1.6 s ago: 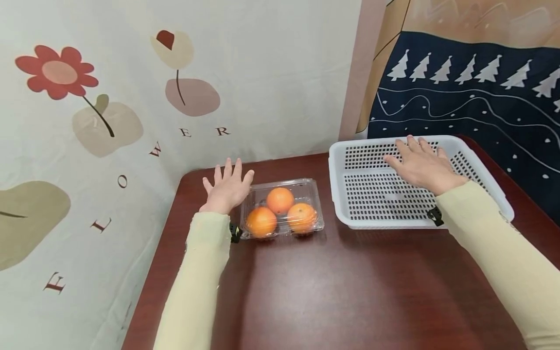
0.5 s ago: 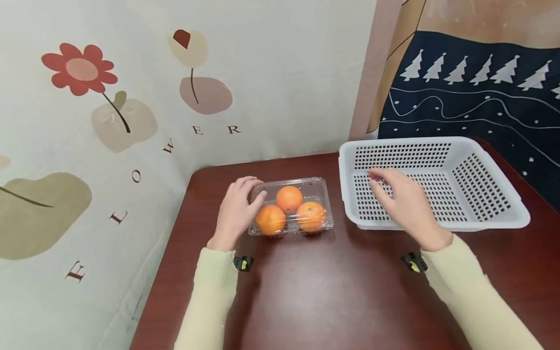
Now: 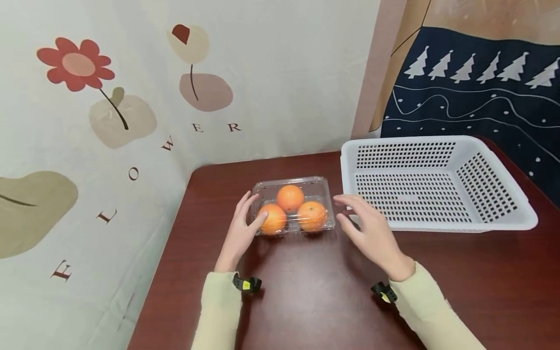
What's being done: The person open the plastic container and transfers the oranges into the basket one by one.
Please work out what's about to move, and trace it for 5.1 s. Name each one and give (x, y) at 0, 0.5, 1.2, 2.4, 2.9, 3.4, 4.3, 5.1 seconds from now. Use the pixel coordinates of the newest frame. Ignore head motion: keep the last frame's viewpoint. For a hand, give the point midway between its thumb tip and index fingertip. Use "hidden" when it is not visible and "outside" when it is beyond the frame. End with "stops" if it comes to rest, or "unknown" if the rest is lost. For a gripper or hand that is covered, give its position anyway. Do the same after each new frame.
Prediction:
left hand: (255, 204) (251, 212) (254, 220) (251, 220) (252, 221) (251, 223) (247, 220) (247, 220)
right hand: (329, 209) (308, 222) (312, 216) (312, 214) (314, 215) (315, 216) (311, 217) (308, 216)

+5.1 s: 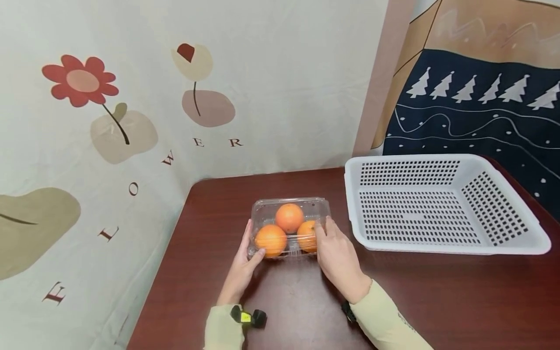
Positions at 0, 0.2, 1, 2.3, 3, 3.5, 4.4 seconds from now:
left hand: (249, 236) (248, 236) (243, 233) (239, 228) stops

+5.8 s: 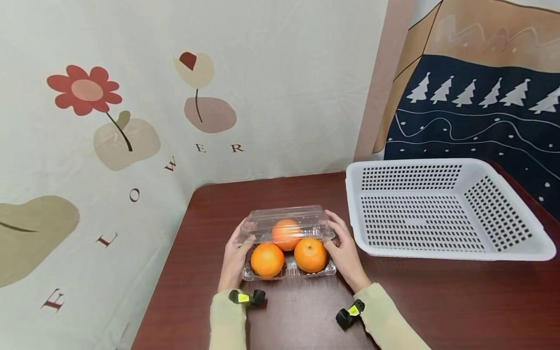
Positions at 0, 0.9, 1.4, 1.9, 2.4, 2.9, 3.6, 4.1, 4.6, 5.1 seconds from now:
clear plastic clamshell container: (288, 243) (288, 244) (287, 244) (288, 243) (288, 242) (287, 237) (287, 234) stops

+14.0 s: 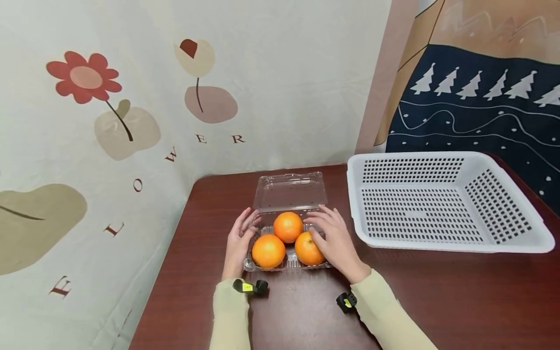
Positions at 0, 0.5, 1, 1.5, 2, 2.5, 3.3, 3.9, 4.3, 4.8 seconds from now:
right hand: (300, 226) (293, 234) (292, 244) (292, 251) (292, 248) (291, 243) (289, 246) (288, 245) (288, 244) (287, 249)

